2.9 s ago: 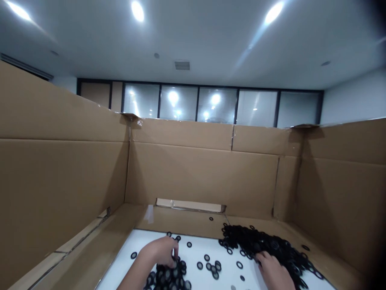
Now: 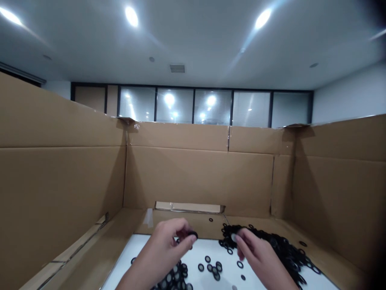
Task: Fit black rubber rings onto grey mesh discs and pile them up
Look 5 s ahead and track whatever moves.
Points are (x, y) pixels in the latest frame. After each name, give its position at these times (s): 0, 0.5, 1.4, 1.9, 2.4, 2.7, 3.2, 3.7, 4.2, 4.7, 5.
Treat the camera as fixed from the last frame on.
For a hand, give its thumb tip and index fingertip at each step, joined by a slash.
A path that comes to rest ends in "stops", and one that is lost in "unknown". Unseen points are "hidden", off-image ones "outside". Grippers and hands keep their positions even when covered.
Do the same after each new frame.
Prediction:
black rubber ring: (192, 236) (182, 218) (183, 219) (182, 227) (184, 230) (182, 222) (181, 225) (184, 239) (185, 232) (184, 233) (186, 235)
grey mesh disc: (234, 238) (185, 214) (183, 218) (182, 227) (183, 230) (182, 222) (181, 225) (184, 239) (184, 232) (184, 233) (186, 235)
left hand: (193, 235)/(192, 242) (185, 219)/(190, 217) (183, 220)/(185, 229) (188, 226)/(184, 235) (188, 230)/(185, 238) (183, 223)/(185, 226) (182, 224)/(181, 234) (190, 238)/(175, 247) (187, 238)/(184, 240) (183, 233)/(181, 243) (186, 230)/(180, 243)
right hand: (235, 236)/(241, 252) (191, 213)/(189, 224) (187, 217)/(184, 221) (187, 222)/(191, 245) (185, 226)/(193, 248) (186, 220)/(188, 231) (183, 224)/(186, 240) (190, 229)/(191, 251) (191, 225)/(192, 248) (193, 227)/(194, 251) (196, 231)/(195, 253)

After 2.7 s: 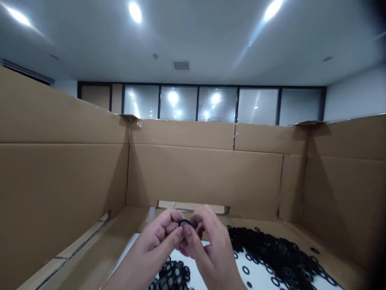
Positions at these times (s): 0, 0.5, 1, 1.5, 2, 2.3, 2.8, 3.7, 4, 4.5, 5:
black rubber ring: (185, 226) (184, 229) (187, 245) (187, 238) (186, 238) (189, 242) (178, 244) (189, 233) (185, 232) (182, 243) (183, 224)
grey mesh disc: (185, 226) (184, 229) (187, 246) (187, 238) (186, 238) (189, 242) (178, 244) (189, 232) (185, 232) (181, 243) (183, 224)
left hand: (186, 227)/(188, 230) (185, 229)/(184, 239) (194, 245)/(177, 253) (190, 245)/(187, 247) (186, 239)/(183, 249) (190, 235)/(182, 249) (182, 248)/(173, 247) (190, 232)/(188, 239) (190, 230)/(184, 241) (188, 244)/(175, 248) (185, 222)/(183, 232)
right hand: (189, 224)/(192, 235) (186, 228)/(189, 246) (194, 235)/(194, 259) (195, 230)/(196, 256) (197, 233)/(198, 260) (200, 238)/(199, 262) (185, 240)/(191, 260) (194, 225)/(196, 245) (190, 228)/(196, 246) (186, 238)/(199, 259) (189, 222)/(187, 246)

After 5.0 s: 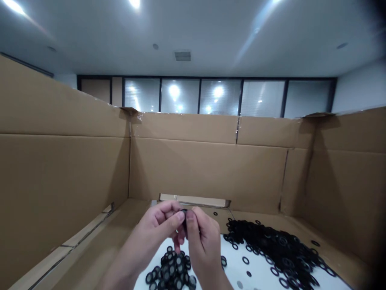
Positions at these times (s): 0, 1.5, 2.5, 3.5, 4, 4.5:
black rubber ring: (185, 215) (186, 225) (181, 229) (190, 224) (191, 221) (183, 232)
grey mesh disc: (185, 215) (186, 225) (181, 228) (190, 224) (190, 221) (183, 232)
left hand: (187, 214)/(184, 223) (193, 222)/(187, 234) (189, 229)/(179, 235) (194, 221)/(183, 231) (194, 217)/(190, 228) (191, 230)/(173, 236)
right hand: (191, 213)/(189, 236) (190, 219)/(200, 241) (184, 224)/(195, 243) (196, 217)/(198, 237) (197, 214)/(200, 239) (188, 223)/(194, 247)

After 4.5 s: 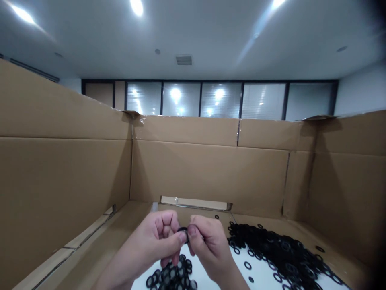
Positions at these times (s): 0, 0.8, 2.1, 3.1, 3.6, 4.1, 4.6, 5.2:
black rubber ring: (183, 234) (185, 223) (178, 226) (188, 213) (192, 217) (184, 212) (187, 215) (185, 220)
grey mesh disc: (183, 234) (185, 223) (178, 226) (188, 213) (192, 217) (184, 213) (187, 215) (185, 220)
left hand: (191, 233)/(173, 239) (186, 218)/(178, 233) (182, 221)/(173, 231) (184, 209)/(185, 215) (183, 212)/(185, 219) (180, 208)/(184, 208) (188, 216)/(187, 215) (186, 220)/(188, 225)
right hand: (189, 225)/(194, 249) (189, 215)/(191, 242) (186, 218)/(189, 238) (188, 211)/(188, 218) (189, 213)/(193, 229) (189, 218)/(185, 217) (193, 213)/(191, 227) (192, 217)/(192, 238)

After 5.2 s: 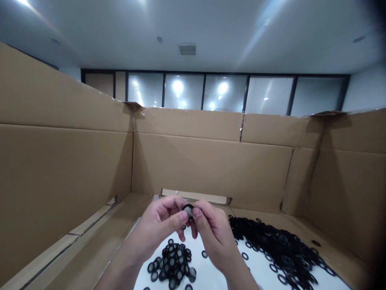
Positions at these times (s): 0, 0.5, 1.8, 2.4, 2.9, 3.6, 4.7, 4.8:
black rubber ring: (188, 212) (187, 214) (190, 211) (189, 211) (195, 215) (193, 209) (191, 219) (189, 219)
grey mesh disc: (188, 212) (187, 214) (190, 211) (189, 212) (195, 215) (193, 209) (191, 219) (189, 219)
left hand: (189, 212)/(190, 217) (191, 214)/(187, 222) (187, 212)/(192, 217) (183, 209)/(183, 220) (186, 213)/(185, 221) (190, 207)/(188, 212) (196, 216)/(181, 225) (194, 217)/(180, 225)
right hand: (194, 209)/(195, 229) (193, 206)/(193, 230) (196, 206)/(196, 227) (188, 209)/(190, 217) (194, 210)/(197, 223) (196, 205)/(196, 222) (195, 210)/(199, 235) (194, 210)/(200, 234)

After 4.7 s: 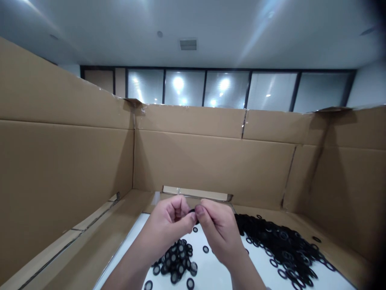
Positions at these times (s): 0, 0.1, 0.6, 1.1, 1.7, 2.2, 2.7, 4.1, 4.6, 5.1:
black rubber ring: (194, 215) (191, 215) (194, 212) (192, 203) (188, 203) (190, 209) (191, 208) (188, 211) (185, 218) (190, 219)
grey mesh disc: (194, 215) (191, 215) (193, 212) (192, 204) (188, 204) (190, 209) (191, 208) (188, 211) (185, 218) (190, 219)
left hand: (199, 212)/(183, 221) (196, 213)/(182, 221) (196, 209)/(185, 220) (192, 204)/(189, 210) (192, 201)/(191, 209) (192, 206)/(187, 217) (193, 209)/(186, 215) (191, 207)/(182, 216) (191, 216)/(174, 221) (190, 216)/(182, 225)
right hand: (197, 206)/(201, 231) (196, 207)/(202, 230) (198, 202)/(205, 225) (197, 203)/(200, 222) (193, 203)/(190, 221) (194, 207)/(191, 227) (198, 197)/(200, 221) (193, 206)/(197, 226) (191, 213)/(200, 232) (194, 211)/(202, 231)

